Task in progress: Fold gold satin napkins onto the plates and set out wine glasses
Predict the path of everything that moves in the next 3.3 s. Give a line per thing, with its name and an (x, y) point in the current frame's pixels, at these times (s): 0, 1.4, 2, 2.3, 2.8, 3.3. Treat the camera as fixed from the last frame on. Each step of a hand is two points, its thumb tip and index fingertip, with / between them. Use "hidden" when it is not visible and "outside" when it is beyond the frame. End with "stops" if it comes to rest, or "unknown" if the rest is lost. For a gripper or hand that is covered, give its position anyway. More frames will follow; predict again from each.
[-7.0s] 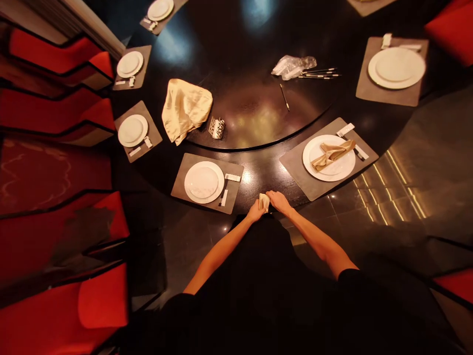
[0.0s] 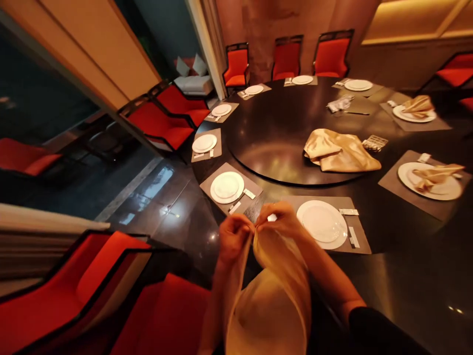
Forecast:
gold satin napkin: (269, 296) (237, 176) (269, 157) (280, 165) (278, 196) (278, 195)
left hand: (244, 228)/(245, 226) (220, 190)/(220, 178) (254, 128)/(252, 129) (249, 175)/(247, 176) (252, 214)/(251, 214) (254, 211)/(251, 211)
right hand: (266, 232)/(268, 226) (252, 187)/(251, 182) (308, 141)/(311, 145) (292, 193)/(296, 195) (280, 234)/(281, 234) (281, 226)/(283, 229)

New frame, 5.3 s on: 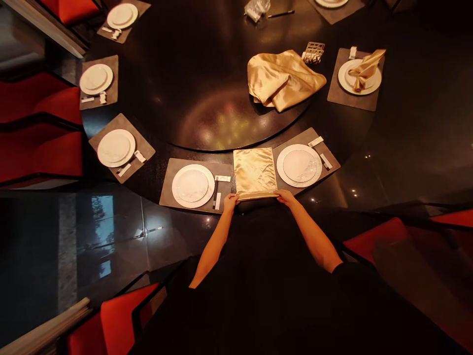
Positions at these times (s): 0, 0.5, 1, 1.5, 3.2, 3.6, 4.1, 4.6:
gold satin napkin: (255, 174) (255, 177) (255, 176) (255, 175) (255, 189) (256, 185) (256, 180) (256, 179)
right hand: (273, 192)/(276, 192) (272, 196)/(275, 195) (276, 188)/(278, 185) (275, 184)/(278, 183) (274, 202)/(275, 199) (274, 192)/(273, 188) (289, 183)/(293, 175) (287, 165)/(298, 160)

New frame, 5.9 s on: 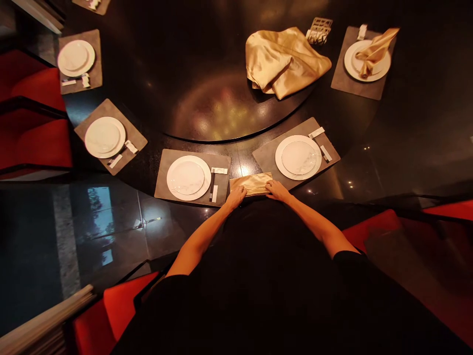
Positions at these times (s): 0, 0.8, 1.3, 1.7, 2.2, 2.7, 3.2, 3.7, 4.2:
left hand: (246, 195)/(247, 194) (240, 196)/(243, 193) (252, 201)/(254, 197) (249, 198)/(248, 184) (251, 192)/(246, 181) unknown
right hand: (267, 196)/(265, 190) (265, 189)/(262, 187) (252, 175)/(248, 169) unknown

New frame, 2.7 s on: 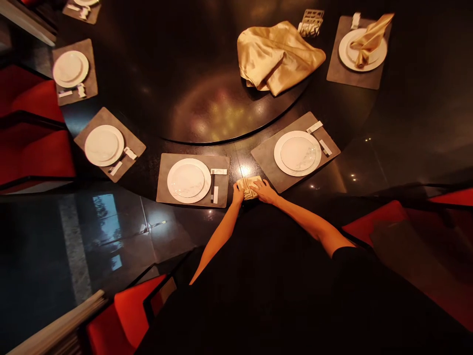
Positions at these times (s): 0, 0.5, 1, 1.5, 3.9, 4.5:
gold satin napkin: (251, 187) (252, 192) (256, 191) (258, 189) (260, 170) (273, 179)
right hand: (259, 197)/(251, 188) (258, 188)/(255, 188) (265, 202)/(258, 193) (269, 195)/(266, 196) (265, 183)/(273, 173) (289, 186)/(290, 180)

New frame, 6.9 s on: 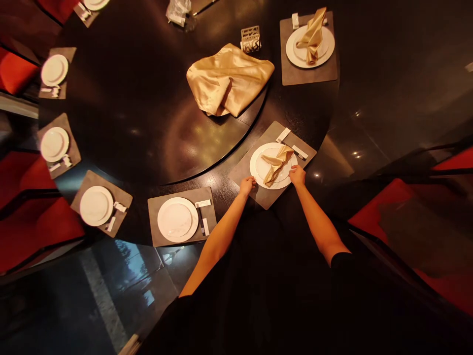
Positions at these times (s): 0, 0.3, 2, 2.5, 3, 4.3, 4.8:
gold satin napkin: hidden hidden (88, 340) outside (66, 314) outside outside
dark round lazy Susan: (170, 87) (170, 87) (170, 87) (130, 118) (70, 164) outside outside
left hand: (253, 179)/(255, 178) (244, 189)/(246, 189) (127, 351)/(125, 343) outside/(128, 352) (40, 333)/(74, 316) outside outside
right hand: (292, 172)/(291, 168) (292, 170)/(291, 167) outside unknown

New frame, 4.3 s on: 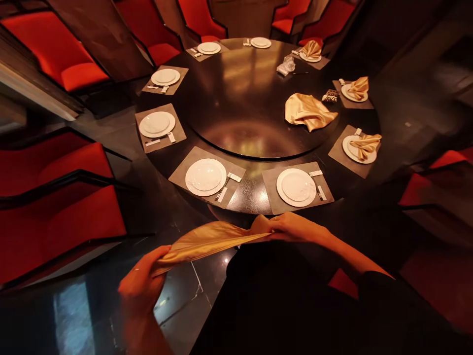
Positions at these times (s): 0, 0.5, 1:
gold satin napkin: (214, 241) (212, 261) (270, 195)
left hand: (167, 260)/(171, 252) (138, 239)/(150, 248) (283, 208)/(282, 208)
right hand: (267, 239)/(270, 237) (298, 234)/(304, 237) (286, 204)/(276, 206)

